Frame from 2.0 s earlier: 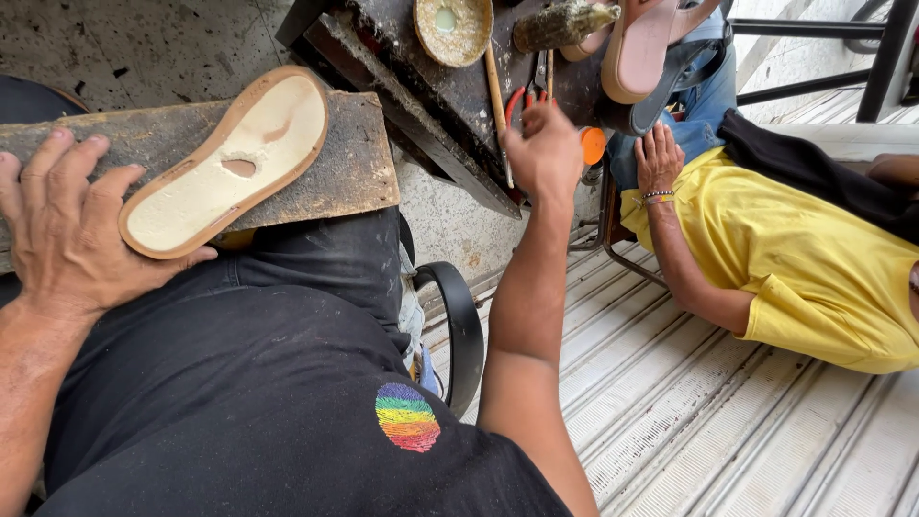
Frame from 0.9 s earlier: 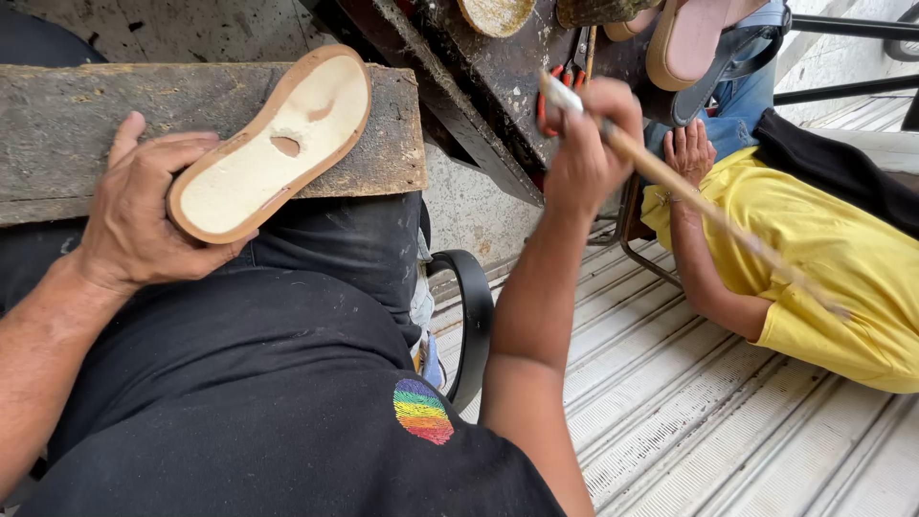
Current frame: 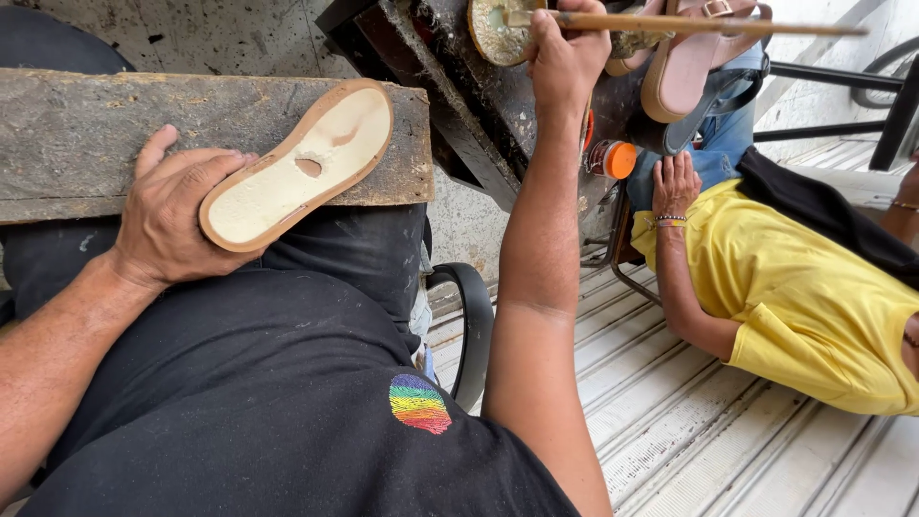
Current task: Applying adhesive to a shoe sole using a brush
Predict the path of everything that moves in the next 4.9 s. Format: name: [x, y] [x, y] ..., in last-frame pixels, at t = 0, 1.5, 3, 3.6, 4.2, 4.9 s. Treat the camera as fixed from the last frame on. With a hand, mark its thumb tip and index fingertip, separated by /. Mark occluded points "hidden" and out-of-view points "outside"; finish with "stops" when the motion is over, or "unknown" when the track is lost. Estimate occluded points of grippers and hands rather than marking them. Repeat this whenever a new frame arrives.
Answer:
long wooden-handled brush: [682, 24] [513, 148] [513, 114] [536, 115] [675, 26] [480, 153]
left hand: [273, 236]/[238, 160] [284, 235]/[254, 177] [284, 240]/[253, 179] [288, 241]/[255, 179] [280, 229]/[246, 168] [283, 228]/[242, 164]
right hand: [540, 8]/[555, 15] [364, 107]/[375, 107] [356, 110]/[370, 104] [361, 142]/[372, 145] [528, 10]/[538, 18] [349, 155]/[362, 145]

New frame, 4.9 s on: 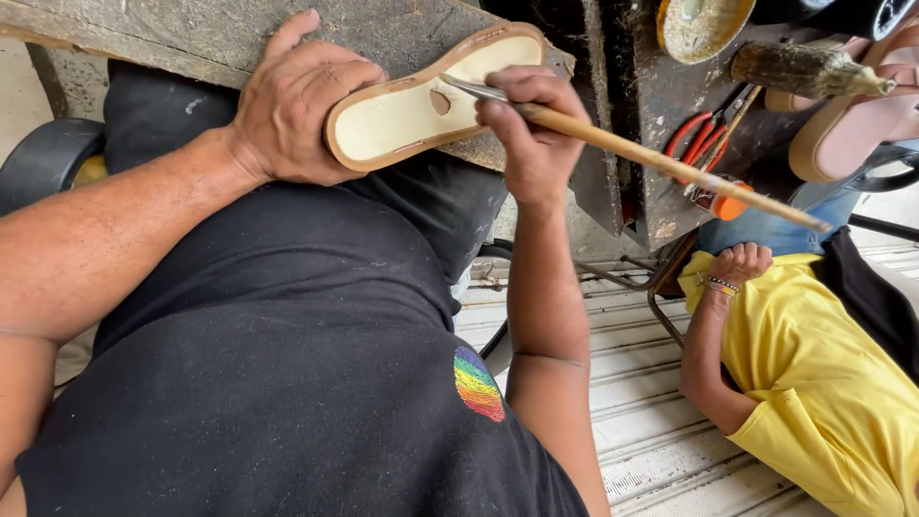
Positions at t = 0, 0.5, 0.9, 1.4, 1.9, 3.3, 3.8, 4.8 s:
tan and cream shoe sole: [434, 102] [432, 102] [435, 98] [431, 100] [434, 102] [446, 86] stops
long wooden-handled brush: [632, 151] [650, 151] [559, 209] [672, 134] [694, 129] [873, 114] [627, 159] [538, 211]
left hand: [389, 154]/[375, 73] [386, 152]/[375, 75] [388, 147]/[374, 76] [384, 147]/[370, 75] [384, 147]/[372, 79] [379, 152]/[354, 55] [387, 147]/[353, 60] [384, 127]/[347, 61]
right hand: [492, 102]/[510, 97] [510, 67]/[520, 69] [418, 121]/[429, 129] [539, 34]/[550, 43] [572, 43]/[587, 48] [760, 18]/[763, 32] [495, 103]/[513, 99] [409, 93]/[417, 95]

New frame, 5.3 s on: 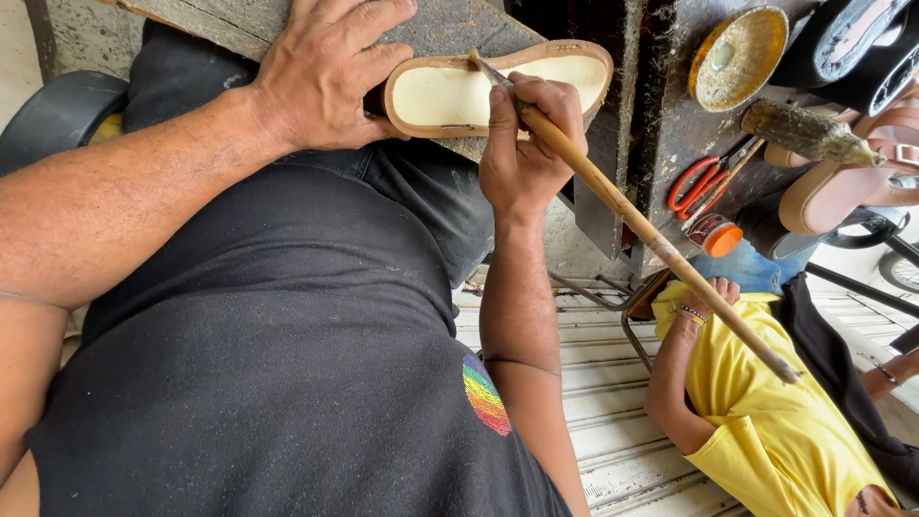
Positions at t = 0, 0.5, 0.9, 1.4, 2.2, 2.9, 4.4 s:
tan and cream shoe sole: [495, 93] [497, 95] [499, 97] [497, 106] [509, 101] [534, 105] [419, 176]
long wooden-handled brush: [629, 215] [645, 177] [681, 182] [779, 251] [850, 211] [676, 228] [756, 239]
left hand: [430, 127]/[400, 54] [434, 126]/[401, 60] [436, 127]/[402, 60] [430, 137]/[408, 54] [446, 146]/[430, 48] [477, 159]/[465, 61] [458, 37]/[505, 48]
right hand: [491, 89]/[504, 93] [523, 92]/[535, 95] [558, 85]/[567, 91] [663, 114]/[667, 131] [788, 100]/[786, 116] [569, 126]/[588, 131] [578, 165]/[594, 185]

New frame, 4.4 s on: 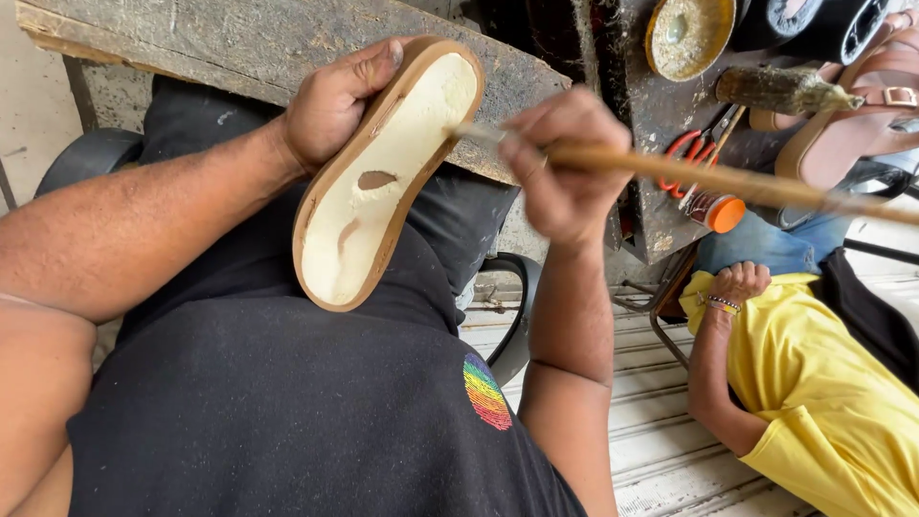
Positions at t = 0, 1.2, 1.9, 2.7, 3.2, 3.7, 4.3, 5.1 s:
tan and cream shoe sole: [385, 172] [371, 182] [378, 94] [436, 127] [424, 131] [431, 136] [426, 137] [424, 144]
long wooden-handled brush: [689, 174] [862, 147] [832, 121] [797, 155] [791, 130] [748, 176] [786, 133] [733, 217]
left hand: [395, 41]/[446, 48] [381, 70]/[428, 98] outside/[428, 9] [465, 2]/[496, 59] [447, 6]/[475, 41] [463, 15]/[494, 48] [448, 14]/[474, 54] [449, 22]/[474, 61]
right hand: [515, 134]/[529, 148] [733, 43]/[747, 61] [730, 50]/[738, 60] [588, 47]/[608, 59] [597, 90]/[624, 91] [547, 79]/[571, 99] [619, 51]/[639, 59] [528, 90]/[553, 100]

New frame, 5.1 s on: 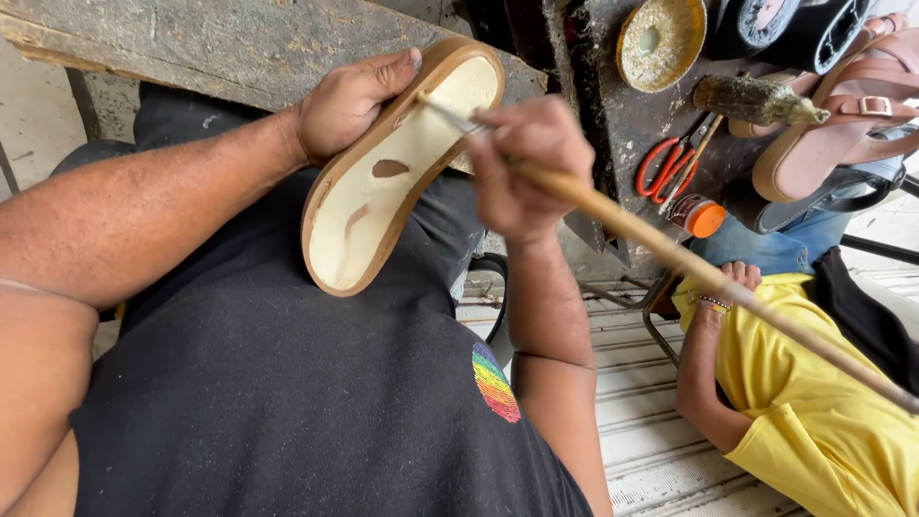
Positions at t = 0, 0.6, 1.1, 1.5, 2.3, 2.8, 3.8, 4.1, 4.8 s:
tan and cream shoe sole: [395, 164] [389, 166] [389, 164] [395, 169] [411, 146] [410, 146] stops
long wooden-handled brush: [668, 253] [697, 202] [661, 222] [801, 159] [769, 160] [565, 201] [584, 215] [656, 173] [577, 215]
left hand: [415, 49]/[443, 83] [407, 51]/[434, 92] [405, 51]/[431, 87] [375, 111]/[405, 133] [387, 97]/[438, 147] [381, 98]/[426, 149] [379, 99]/[427, 152] [380, 102]/[427, 154] [377, 101]/[426, 160]
right hand: [479, 126]/[502, 136] [530, 102]/[558, 107] [499, 156]/[516, 171] [691, 62]/[700, 69] [705, 86]/[709, 94] [456, 138]/[469, 146] [483, 116]/[488, 128] [529, 87]/[543, 92] [438, 137]/[449, 150]

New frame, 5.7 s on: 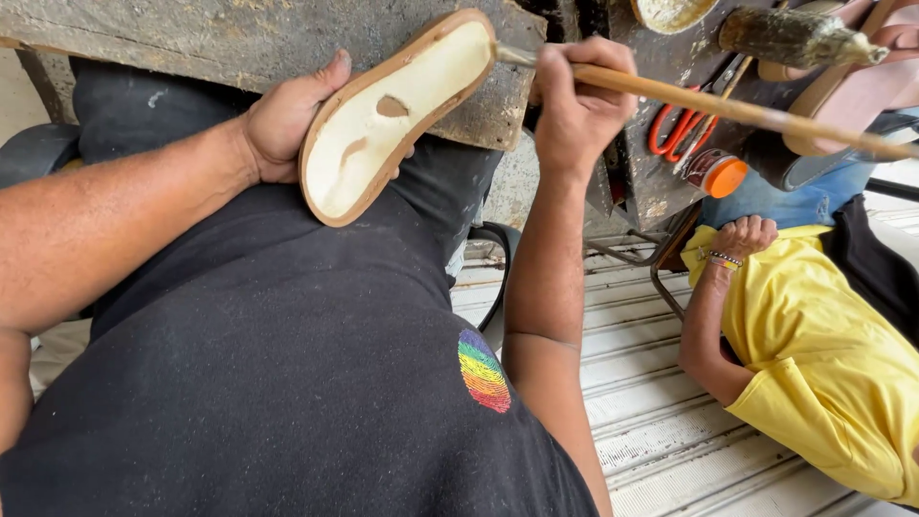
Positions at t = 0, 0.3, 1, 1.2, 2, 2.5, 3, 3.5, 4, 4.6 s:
tan and cream shoe sole: [391, 115] [393, 112] [409, 97] [407, 83] stops
long wooden-handled brush: [704, 102] [611, 168] [833, 94] [882, 45] [592, 180] [587, 183] [622, 173] [530, 219] [715, 154] [883, 28]
left hand: [343, 51]/[408, 110] [345, 54]/[408, 111] [365, 32]/[430, 77] [347, 7]/[429, 64] outside/[428, 79] [345, 6]/[426, 85] [348, 12]/[423, 87] [352, 15]/[421, 80] [356, 18]/[426, 89] [347, 16]/[420, 75]
right hand: [559, 46]/[575, 54] [486, 65]/[496, 79] outside/[709, 16] outside/[718, 20] [452, 99]/[475, 106] [449, 70]/[463, 80] [506, 54]/[515, 67] [402, 94]/[414, 101] [618, 19]/[623, 33] outside

